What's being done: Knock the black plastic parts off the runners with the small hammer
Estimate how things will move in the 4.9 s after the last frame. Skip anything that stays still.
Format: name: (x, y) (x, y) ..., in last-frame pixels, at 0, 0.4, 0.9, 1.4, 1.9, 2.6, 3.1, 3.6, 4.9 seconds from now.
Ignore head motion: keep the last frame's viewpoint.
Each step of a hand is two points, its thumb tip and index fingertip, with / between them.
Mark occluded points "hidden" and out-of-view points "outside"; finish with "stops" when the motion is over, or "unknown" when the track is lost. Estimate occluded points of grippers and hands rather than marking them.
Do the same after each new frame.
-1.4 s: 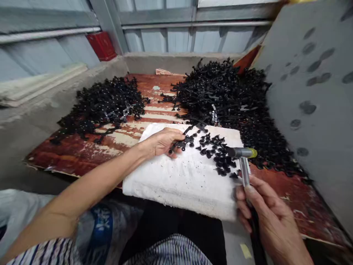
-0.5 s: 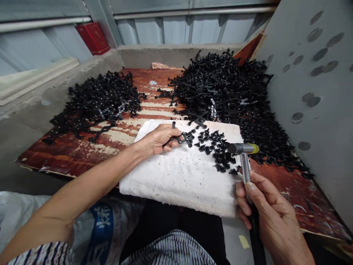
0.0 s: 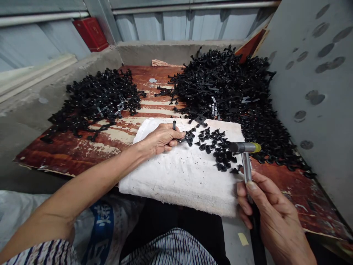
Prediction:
small hammer with yellow tip: (249, 185) (249, 185) (249, 185) (247, 186) (232, 150) (214, 149) (214, 149) (223, 170) (227, 168)
black plastic lattice runner: (178, 135) (177, 135) (178, 135) (178, 135) (178, 135) (176, 136) (176, 137) (174, 141) (175, 130)
left hand: (184, 136)/(179, 133) (183, 135)/(179, 132) (183, 136)/(179, 133) (184, 137)/(178, 131) (184, 136)/(178, 131) (183, 136)/(177, 132) (183, 137)/(178, 135) (173, 143)/(172, 140) (179, 122)/(174, 125)
right hand: (245, 181)/(244, 176) (246, 181)/(244, 177) (246, 181)/(243, 175) (245, 180)/(240, 174) (228, 159)/(216, 134) (226, 160)/(208, 136) (221, 159)/(207, 141) (223, 172)/(214, 152) (226, 169)/(222, 152)

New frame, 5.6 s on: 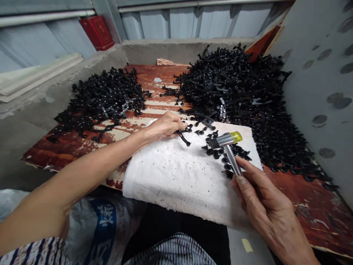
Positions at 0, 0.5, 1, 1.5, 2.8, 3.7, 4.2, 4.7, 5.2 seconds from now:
small hammer with yellow tip: (239, 176) (239, 176) (233, 167) (217, 141) (227, 148) (227, 200) (242, 198) (245, 194) (244, 193)
black plastic lattice runner: (182, 134) (181, 136) (182, 135) (182, 134) (176, 144) (196, 172) (198, 160) (191, 154) (189, 161)
left hand: (186, 125)/(181, 130) (186, 128)/(179, 132) (185, 128)/(178, 132) (184, 129)/(180, 132) (183, 138)/(177, 144) (193, 156)/(187, 165) (201, 148)/(196, 156) (194, 145)/(193, 153) (194, 149)/(194, 156)

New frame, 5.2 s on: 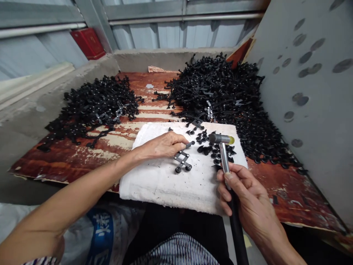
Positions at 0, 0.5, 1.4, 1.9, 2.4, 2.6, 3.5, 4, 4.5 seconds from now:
small hammer with yellow tip: (228, 181) (227, 182) (226, 181) (219, 177) (227, 155) (212, 158) (218, 154) (210, 159) (228, 179)
black plastic lattice runner: (182, 158) (176, 160) (176, 160) (176, 159) (176, 160) (174, 162) (174, 160) (174, 161) (194, 164)
left hand: (185, 148)/(187, 154) (179, 150)/(178, 155) (177, 150)/(176, 155) (174, 149)/(169, 153) (174, 148)/(168, 153) (174, 149)/(167, 154) (173, 149)/(166, 151) (174, 149)/(167, 153) (182, 150)/(176, 158)
right hand: (225, 171)/(224, 169) (222, 172)/(222, 169) (221, 172)/(222, 170) (215, 172)/(211, 160) (222, 163)/(210, 136) (217, 166)/(202, 144) (219, 160)/(203, 139) (213, 161)/(199, 145) (209, 161)/(214, 162)

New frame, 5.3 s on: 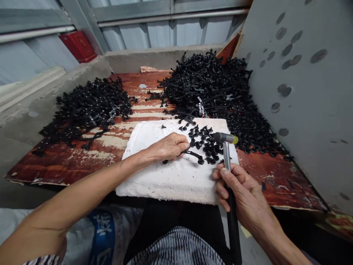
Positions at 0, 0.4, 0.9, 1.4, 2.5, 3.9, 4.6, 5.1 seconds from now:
small hammer with yellow tip: (229, 184) (229, 183) (230, 183) (230, 184) (227, 155) (253, 165) (260, 164) (260, 166)
black plastic lattice runner: (186, 153) (188, 154) (188, 153) (188, 153) (186, 154) (166, 135) hidden hidden
left hand: (188, 147)/(184, 152) (188, 147)/(185, 152) (188, 147)/(184, 152) (188, 147)/(184, 152) (186, 149)/(180, 151) (167, 127)/(163, 132) (185, 131)/(186, 122) (176, 155)/(182, 142)
right hand: (220, 168)/(218, 172) (222, 168)/(219, 172) (222, 167)/(219, 173) (222, 169)/(219, 174) (226, 161)/(214, 139) (240, 151)/(235, 146) (257, 148)/(250, 149) (256, 147)/(250, 149)

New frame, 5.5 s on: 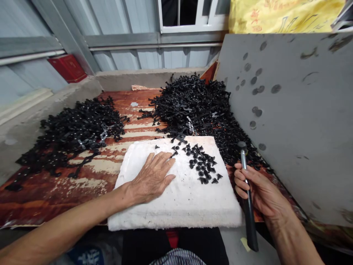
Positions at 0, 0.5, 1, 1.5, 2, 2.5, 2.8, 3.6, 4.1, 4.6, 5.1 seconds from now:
small hammer with yellow tip: (247, 186) (246, 186) (248, 186) (249, 188) (251, 188) (252, 188) (252, 188) (251, 188) (251, 189) (252, 192) (254, 193)
left hand: (171, 173)/(174, 162) (169, 163)/(170, 154) (168, 150)/(169, 148) (186, 149)/(188, 146) (206, 156)/(211, 157) (206, 152)/(206, 158) (198, 149)/(198, 157) (182, 163)/(181, 167) (174, 167)/(174, 174) (179, 151)/(177, 154) (176, 132)/(180, 134)
right hand: (241, 169)/(238, 167) (239, 169)/(237, 168) (241, 170)/(238, 168) (243, 170)/(239, 168) (245, 170)/(242, 167) (246, 170)/(243, 167) (246, 171)/(244, 167) (243, 173)/(243, 170) (243, 174)/(242, 170) (247, 175)/(243, 171) (248, 174)/(243, 171)

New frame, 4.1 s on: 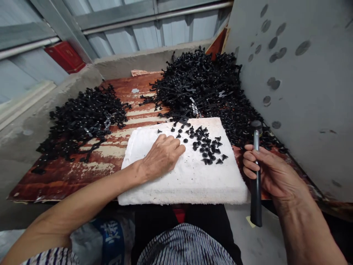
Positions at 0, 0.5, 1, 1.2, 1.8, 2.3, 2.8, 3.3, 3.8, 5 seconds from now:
small hammer with yellow tip: (256, 167) (258, 170) (260, 171) (260, 171) (269, 174) (274, 181) (286, 199) (259, 253) (209, 230) (218, 211)
black plastic lattice runner: (183, 121) (183, 121) (183, 121) (182, 117) (216, 110) (265, 159) (270, 201) (229, 252) (179, 234) (190, 215)
left hand: (175, 150)/(176, 156) (180, 133)/(179, 137) (177, 115)/(182, 117) (175, 116)/(179, 119) (208, 116)/(204, 119) (247, 154)/(247, 162) (250, 184)/(247, 187) (230, 237)/(230, 254) (165, 164)/(168, 168) (165, 146)/(167, 149)
right hand: (249, 153)/(248, 149) (253, 153)/(249, 150) (254, 152)/(249, 150) (255, 153)/(250, 150) (269, 151)/(257, 149) (283, 146)/(260, 150) (272, 174)/(268, 165) (247, 236)/(237, 211) (195, 217)/(197, 201) (205, 197)/(205, 192)

